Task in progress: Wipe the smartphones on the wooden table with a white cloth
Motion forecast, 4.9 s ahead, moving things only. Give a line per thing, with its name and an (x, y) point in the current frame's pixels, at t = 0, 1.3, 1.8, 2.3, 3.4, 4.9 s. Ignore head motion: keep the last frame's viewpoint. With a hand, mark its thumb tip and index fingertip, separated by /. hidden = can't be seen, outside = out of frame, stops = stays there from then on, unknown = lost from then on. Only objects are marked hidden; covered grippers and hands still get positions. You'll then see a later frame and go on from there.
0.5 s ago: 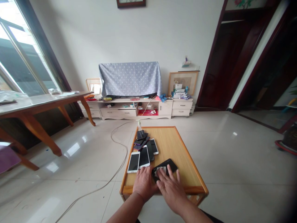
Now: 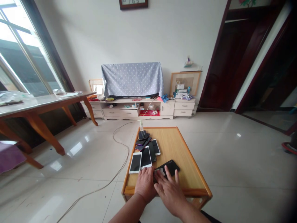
small white cloth: (159, 173) (171, 168) (175, 168) (172, 171) (164, 168) (172, 163)
right hand: (157, 182)/(155, 171) (166, 174)/(166, 168) (168, 176)/(171, 169) (165, 179)/(167, 172) (161, 176)/(160, 169) (169, 170)/(168, 164)

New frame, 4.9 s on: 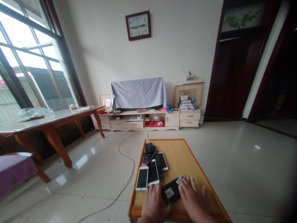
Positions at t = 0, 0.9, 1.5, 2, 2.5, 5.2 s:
small white cloth: (181, 180) (181, 187) (186, 187) (187, 184) (171, 185) hidden
right hand: (178, 188)/(177, 181) (178, 196)/(175, 188) (183, 196)/(181, 189) (186, 191)/(183, 185) (170, 193)/(167, 186) unknown

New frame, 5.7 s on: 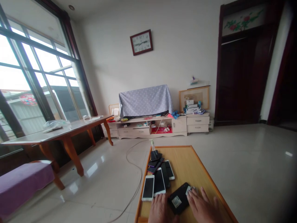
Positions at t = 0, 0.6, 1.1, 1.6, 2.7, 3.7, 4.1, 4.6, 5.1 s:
small white cloth: (190, 191) (189, 194) (193, 192) (192, 192) (190, 189) (181, 192) (183, 188) (178, 186) (176, 193)
left hand: (176, 221)/(170, 199) (174, 216)/(172, 198) (174, 214)/(172, 197) (175, 212)/(172, 197) stops
right hand: (189, 198)/(188, 193) (185, 202)/(184, 196) (188, 201)/(188, 194) (191, 198)/(187, 193) (188, 197)/(186, 190) (180, 202)/(177, 193) (182, 198)/(179, 190) (178, 194)/(175, 187) (178, 205)/(172, 194)

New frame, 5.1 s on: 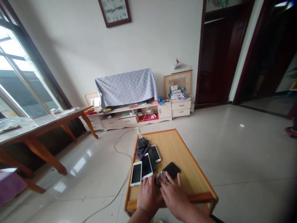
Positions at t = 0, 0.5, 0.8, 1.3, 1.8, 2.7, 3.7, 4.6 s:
small white cloth: (161, 176) (166, 172) (162, 175) (173, 172) (175, 173) (168, 171) (165, 172) (171, 173)
right hand: (162, 186)/(158, 177) (164, 180)/(164, 170) (162, 185)/(160, 175) (169, 180)/(171, 170) (170, 183)/(173, 173) (163, 180)/(164, 170) (161, 181)/(162, 171) (168, 182)/(169, 171)

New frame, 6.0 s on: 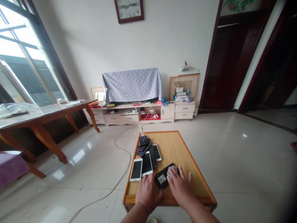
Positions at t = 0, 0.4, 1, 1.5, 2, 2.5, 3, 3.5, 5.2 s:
small white cloth: (172, 170) (170, 169) (159, 175) (171, 169) (167, 172) (163, 176) (159, 176) (168, 168) hidden
right hand: (168, 177)/(168, 170) (166, 175)/(167, 167) (157, 183)/(155, 176) (167, 179)/(169, 169) (165, 181)/(165, 171) (162, 184)/(161, 174) (159, 181)/(158, 173) (164, 176)/(164, 168) unknown

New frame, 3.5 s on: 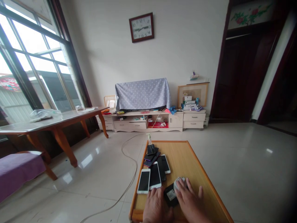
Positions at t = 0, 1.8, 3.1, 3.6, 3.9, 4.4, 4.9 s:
small white cloth: (179, 183) hidden (172, 192) (172, 185) (179, 182) (182, 190) (178, 193)

